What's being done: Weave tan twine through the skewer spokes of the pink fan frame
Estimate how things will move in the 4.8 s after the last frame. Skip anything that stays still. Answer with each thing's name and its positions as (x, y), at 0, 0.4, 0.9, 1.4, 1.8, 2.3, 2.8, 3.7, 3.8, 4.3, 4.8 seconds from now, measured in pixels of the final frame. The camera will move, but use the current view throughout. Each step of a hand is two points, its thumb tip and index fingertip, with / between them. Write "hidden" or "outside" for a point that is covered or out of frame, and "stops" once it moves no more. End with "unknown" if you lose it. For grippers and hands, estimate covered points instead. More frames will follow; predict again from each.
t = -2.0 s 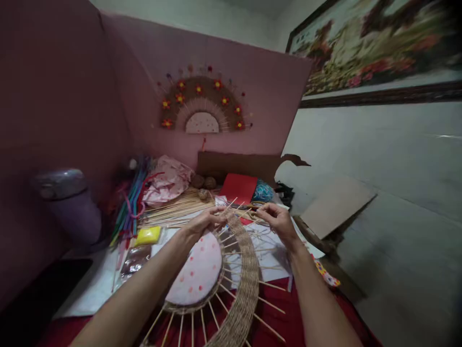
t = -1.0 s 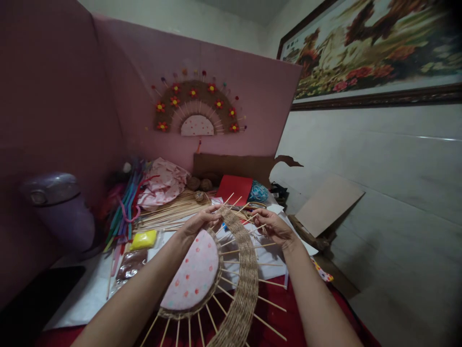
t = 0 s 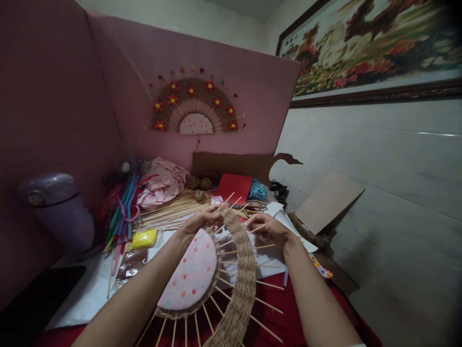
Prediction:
pink woven fan frame with skewer spokes: (217, 278) (217, 277) (215, 275) (214, 274) (214, 275) (213, 275) (213, 276) (211, 270) (211, 270) (212, 266) (204, 259)
tan twine strand: (246, 225) (250, 214) (249, 212) (246, 221) (243, 227) (244, 225) (245, 219) (246, 217) (243, 220) (242, 221) (247, 214)
left hand: (222, 216)/(229, 203) (222, 216)/(228, 205) (219, 214)/(226, 206) (218, 215)/(224, 209) (218, 217)/(224, 203) (219, 220)/(227, 210) (218, 219)/(223, 210) (216, 209)/(220, 200) (215, 209)/(219, 199) (211, 207)/(215, 197) (195, 200)/(197, 188)
right hand: (250, 232)/(247, 226) (255, 212)/(253, 211) (255, 210)/(254, 212) (247, 222)/(248, 226) (245, 228)/(245, 230) (245, 226)/(246, 230) (247, 220)/(249, 223) (247, 219)/(247, 222) (245, 220)/(244, 223) (242, 226)/(243, 227) (249, 211)/(252, 216)

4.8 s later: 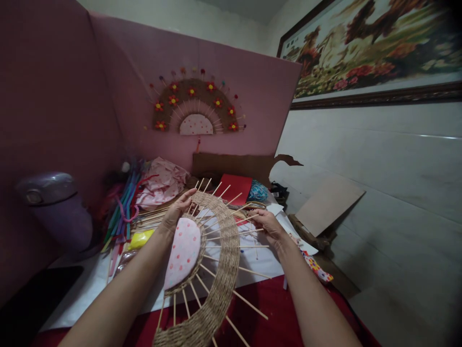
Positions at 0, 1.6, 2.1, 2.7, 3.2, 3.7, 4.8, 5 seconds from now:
pink woven fan frame with skewer spokes: (202, 260) (217, 264) (229, 225) (265, 204) (258, 200) stops
tan twine strand: (246, 215) (242, 216) hidden hidden (225, 210) (231, 211) (224, 208) (222, 208)
left hand: (194, 200)/(196, 188) (207, 204)/(209, 194) (188, 199)/(183, 190) (225, 207)/(210, 193) (231, 212)/(227, 196) (234, 212)/(235, 209) (220, 206)/(222, 202) (223, 209)/(222, 207)
right hand: (249, 212)/(251, 217) (233, 224)/(232, 217) unknown

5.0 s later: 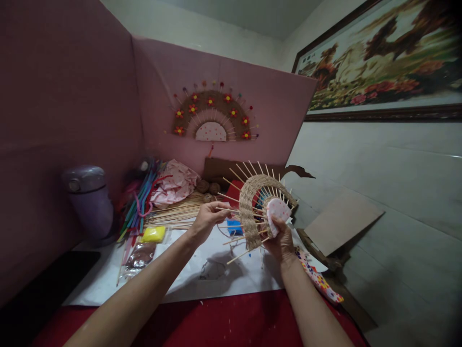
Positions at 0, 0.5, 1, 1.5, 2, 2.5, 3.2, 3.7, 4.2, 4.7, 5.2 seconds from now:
pink woven fan frame with skewer spokes: (266, 207) (263, 209) (260, 211) (258, 212) (257, 216) (255, 217) (255, 218) (253, 219) (251, 221) (247, 227) (249, 225)
tan twine strand: (232, 211) (228, 206) (217, 200) (220, 202) (218, 202) (219, 202) (217, 201) (213, 199) (213, 201) (212, 201) (208, 198)
left hand: (233, 212)/(232, 210) (229, 206)/(227, 207) (218, 199)/(213, 202) (214, 197)/(215, 199) (215, 199)/(213, 203) (217, 203)/(219, 204) (214, 200)/(215, 202) (207, 195)/(209, 197) (207, 195)/(207, 198) (209, 200)/(210, 202) (206, 197)/(201, 195)
right hand: (271, 217)/(267, 212) (268, 219)/(267, 213) (264, 219)/(263, 214) (264, 219)/(260, 214) (266, 223)/(264, 219) (265, 224)/(263, 223) (264, 224)/(261, 222) (263, 226)/(260, 222) (261, 227)/(256, 223) (259, 235)/(251, 228) (261, 232)/(252, 226)

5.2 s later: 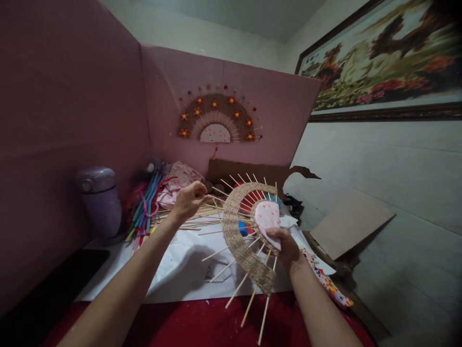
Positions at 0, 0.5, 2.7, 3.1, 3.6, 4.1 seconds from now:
left hand: (211, 197)/(206, 195) (215, 202)/(211, 204) (222, 198)/(217, 201) (218, 195)/(218, 196) (209, 189)/(209, 190) (212, 189)/(209, 190)

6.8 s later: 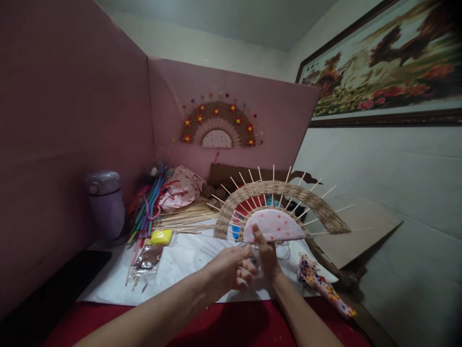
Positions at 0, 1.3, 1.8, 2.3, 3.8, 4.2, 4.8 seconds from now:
pink woven fan frame with skewer spokes: hidden (238, 216) (220, 231) (216, 229) hidden hidden (212, 228)
left hand: (253, 244)/(255, 256) (224, 210)/(228, 207) (209, 221)/(216, 222) (203, 218)/(209, 217) unknown

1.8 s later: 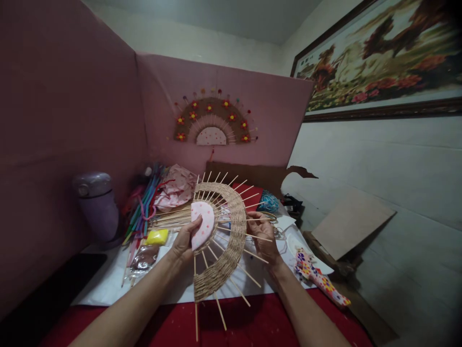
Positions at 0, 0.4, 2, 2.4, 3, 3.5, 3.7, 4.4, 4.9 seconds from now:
pink woven fan frame with skewer spokes: (216, 228) (212, 227) hidden hidden (208, 227) (212, 232) (212, 233) (208, 229) (205, 225)
tan twine strand: (248, 221) (244, 223) (242, 221) (242, 222) (243, 218) (250, 222) (250, 221) (243, 221) (240, 215)
right hand: (249, 219)/(249, 215) (245, 220)/(242, 220) (246, 224)/(244, 228) (247, 223)/(244, 227) (247, 221)/(246, 225) (247, 221)/(245, 225) (246, 222)/(244, 226) (245, 222)/(244, 227) (249, 220)/(245, 217)

